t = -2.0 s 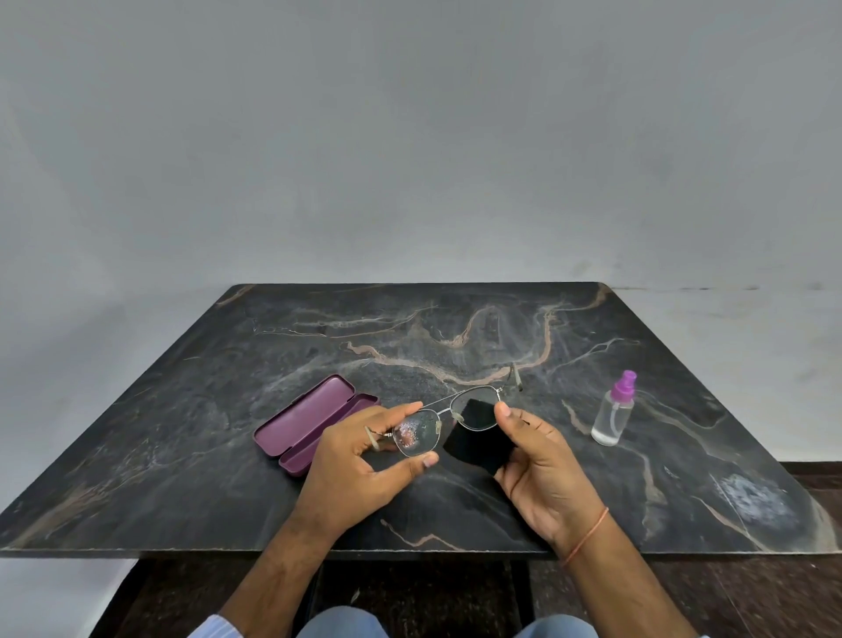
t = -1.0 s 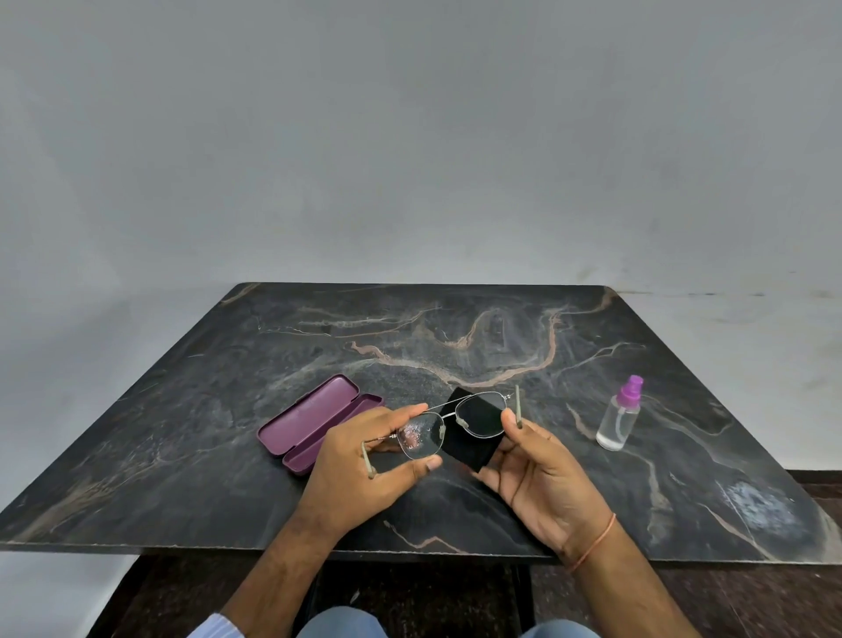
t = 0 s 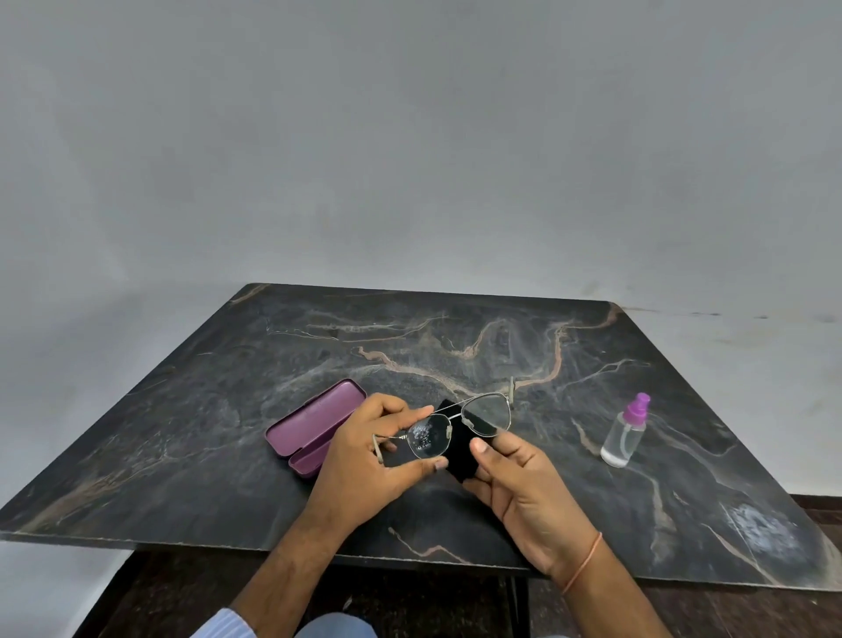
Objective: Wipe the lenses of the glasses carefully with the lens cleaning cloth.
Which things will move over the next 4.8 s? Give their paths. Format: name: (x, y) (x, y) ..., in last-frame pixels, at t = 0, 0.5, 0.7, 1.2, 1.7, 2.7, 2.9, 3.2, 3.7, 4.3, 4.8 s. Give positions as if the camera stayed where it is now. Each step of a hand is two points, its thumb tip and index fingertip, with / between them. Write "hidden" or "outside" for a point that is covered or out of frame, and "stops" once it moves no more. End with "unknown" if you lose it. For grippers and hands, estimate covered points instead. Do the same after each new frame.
black lens cleaning cloth: (459, 441) (439, 453) (433, 442) (433, 452) (427, 446) (435, 454) (429, 449) (421, 454) (443, 438) (510, 447) (508, 446)
right hand: (472, 444)/(453, 427) (445, 448)/(427, 449) (433, 456)/(429, 445) (441, 452)/(430, 447) (440, 451)/(431, 445) (443, 449)/(431, 444) (445, 445)/(430, 455) (443, 442)/(433, 460) (446, 453)/(440, 428) (512, 434)/(515, 429) (507, 435)/(508, 428)

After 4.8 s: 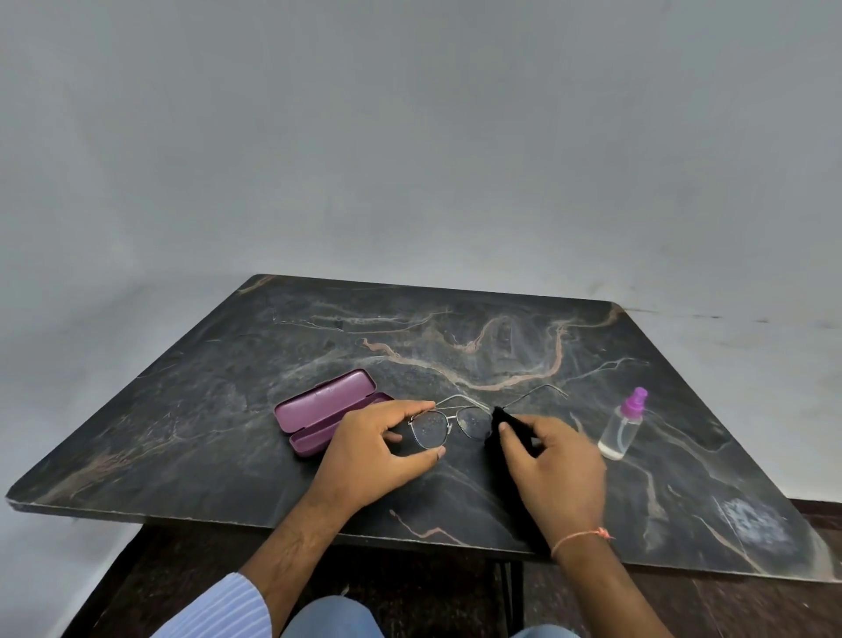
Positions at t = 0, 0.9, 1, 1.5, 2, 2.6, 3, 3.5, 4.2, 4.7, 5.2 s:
black lens cleaning cloth: (508, 435) (485, 438) (478, 435) (479, 437) (483, 438) (483, 439) (477, 434) (484, 430) (483, 439) stops
right hand: (507, 424)/(509, 418) (481, 435)/(470, 418) (476, 439)/(460, 422) (478, 432)/(462, 429) (481, 440)/(473, 432) (477, 440)/(474, 437) (477, 433)/(459, 422) (483, 433)/(468, 422) (485, 438)/(477, 438) (475, 431)/(464, 413) (483, 433)/(475, 440)

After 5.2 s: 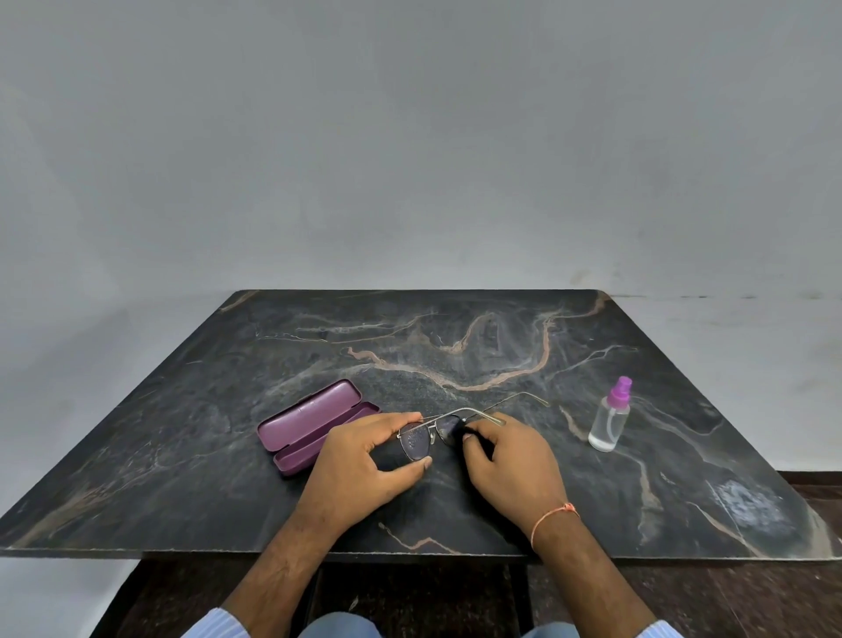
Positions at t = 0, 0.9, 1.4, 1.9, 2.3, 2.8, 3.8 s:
black lens cleaning cloth: (470, 439) (406, 444) stops
right hand: (469, 435)/(463, 442) (423, 456)/(412, 433) (416, 460)/(403, 439) (430, 458)/(422, 458) (422, 451)/(410, 429) (420, 456)/(408, 433) (429, 459)/(425, 463)

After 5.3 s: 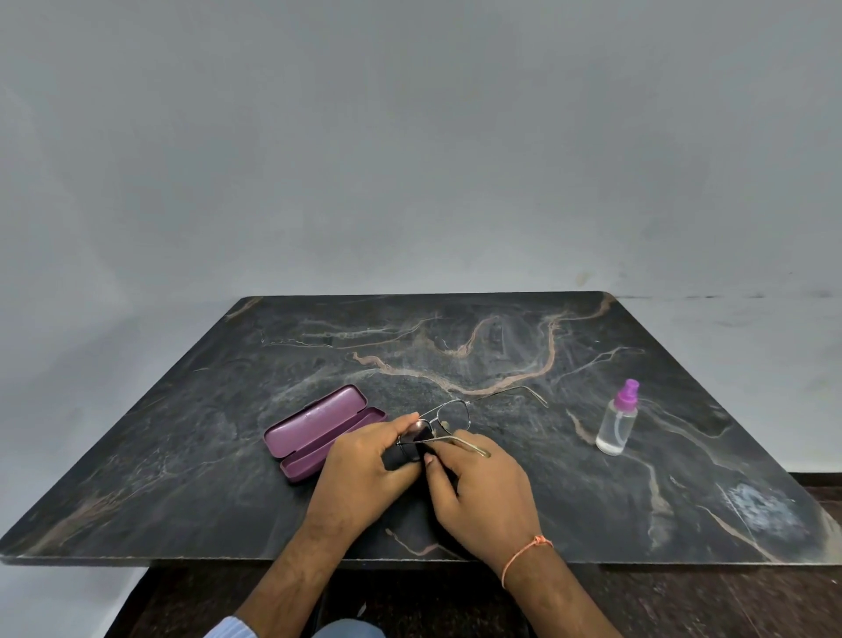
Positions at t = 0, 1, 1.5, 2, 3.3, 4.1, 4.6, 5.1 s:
metal-framed glasses: (438, 422) (425, 396) (433, 402) (432, 401) (428, 401) (436, 414) stops
black lens cleaning cloth: (409, 450) (440, 439) (403, 421) (390, 436) (406, 436) (456, 407) (467, 423) (456, 417)
left hand: (418, 464)/(421, 413) (415, 439)/(397, 387) (421, 448)/(405, 391) (418, 445)/(404, 390) (412, 440)/(404, 392) (423, 456)/(414, 402) stops
right hand: (431, 458)/(426, 455) (455, 425)/(434, 429) (422, 424)/(406, 430) (422, 420)/(401, 444) (426, 425)/(409, 433) (484, 406)/(459, 403) (481, 410)/(466, 411) (484, 409)/(459, 410)

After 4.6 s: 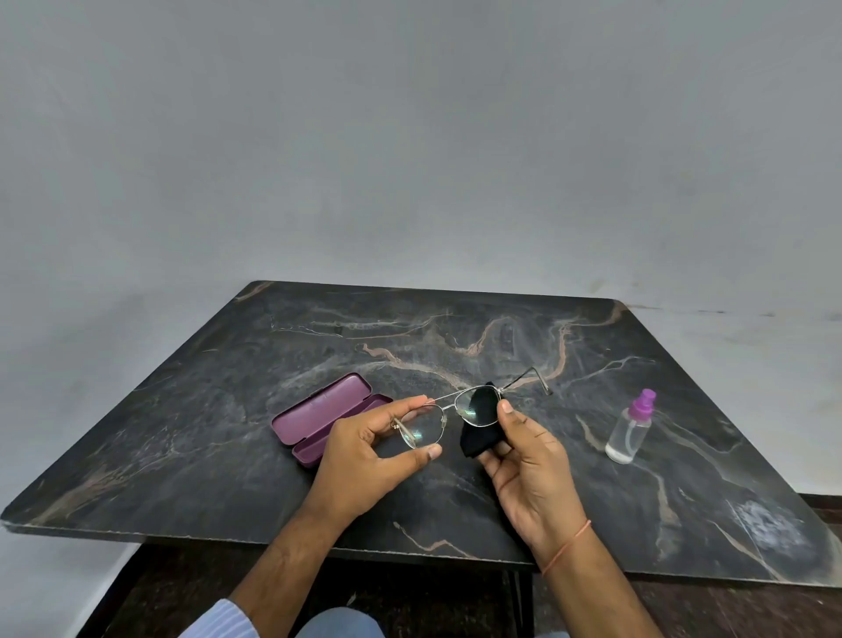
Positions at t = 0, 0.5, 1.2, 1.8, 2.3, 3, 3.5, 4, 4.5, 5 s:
metal-framed glasses: (450, 409) (452, 412) (451, 407) (463, 426) (462, 426) (463, 434) (460, 436) (456, 433) (452, 433) (450, 429)
black lens cleaning cloth: (482, 421) (472, 415) (536, 442) (587, 490) (582, 516) stops
left hand: (434, 453)/(424, 398) (437, 454)/(429, 400) (437, 451)/(428, 394) (444, 468)/(444, 406) (444, 468)/(439, 406) (445, 473)/(442, 413) (447, 475)/(442, 415) (445, 470)/(440, 412) (444, 463)/(431, 404) (440, 460)/(426, 402)
right hand: (496, 409)/(480, 409) (500, 408)/(474, 408) (538, 426)/(531, 431) (600, 475)/(608, 455) (564, 429)/(555, 400) (524, 427)/(515, 419) (500, 430)/(495, 425) (488, 429)/(484, 424) (455, 465)/(463, 416) (470, 441)/(472, 428)

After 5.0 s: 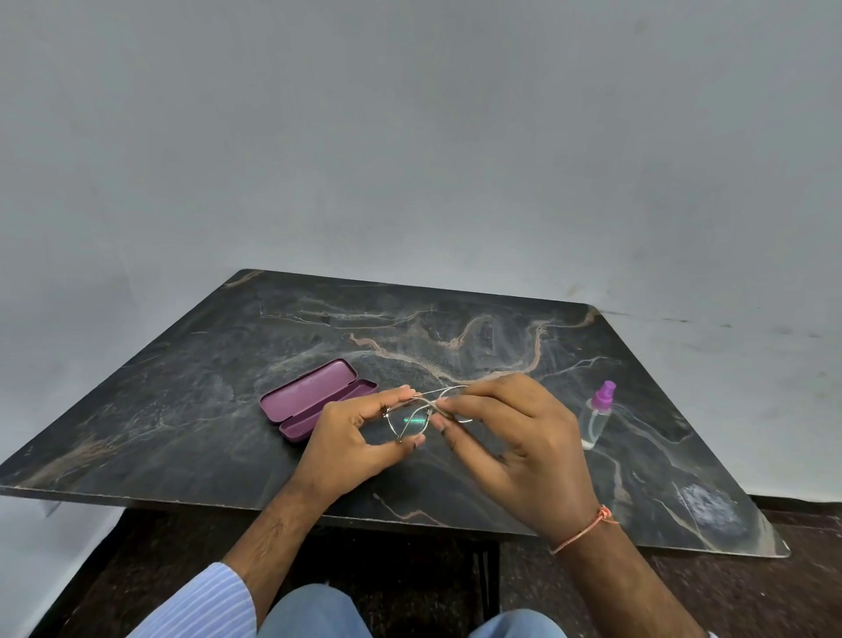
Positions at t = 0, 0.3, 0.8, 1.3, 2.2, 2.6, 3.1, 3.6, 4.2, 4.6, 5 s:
metal-framed glasses: (430, 406) (432, 401) (433, 402) (437, 405) (446, 414) (459, 418) (453, 432) (453, 440) stops
left hand: (420, 437)/(409, 385) (415, 435)/(402, 385) (418, 436)/(409, 384) (421, 439)/(415, 386) (414, 433)/(407, 380) (408, 432)/(402, 407) (403, 433)/(403, 425) (401, 449)/(405, 441) (400, 448)/(405, 432) (407, 442)/(404, 411) (411, 445)/(423, 426)
right hand: (448, 413)/(450, 403) (477, 404)/(477, 394) (472, 414)/(477, 407) (492, 396)/(486, 390) (498, 407)/(492, 413) (509, 409)/(504, 412) (506, 434)/(503, 436) (509, 447)/(507, 452) (505, 447)/(506, 450) (521, 447)/(521, 435) (545, 500)/(549, 471)

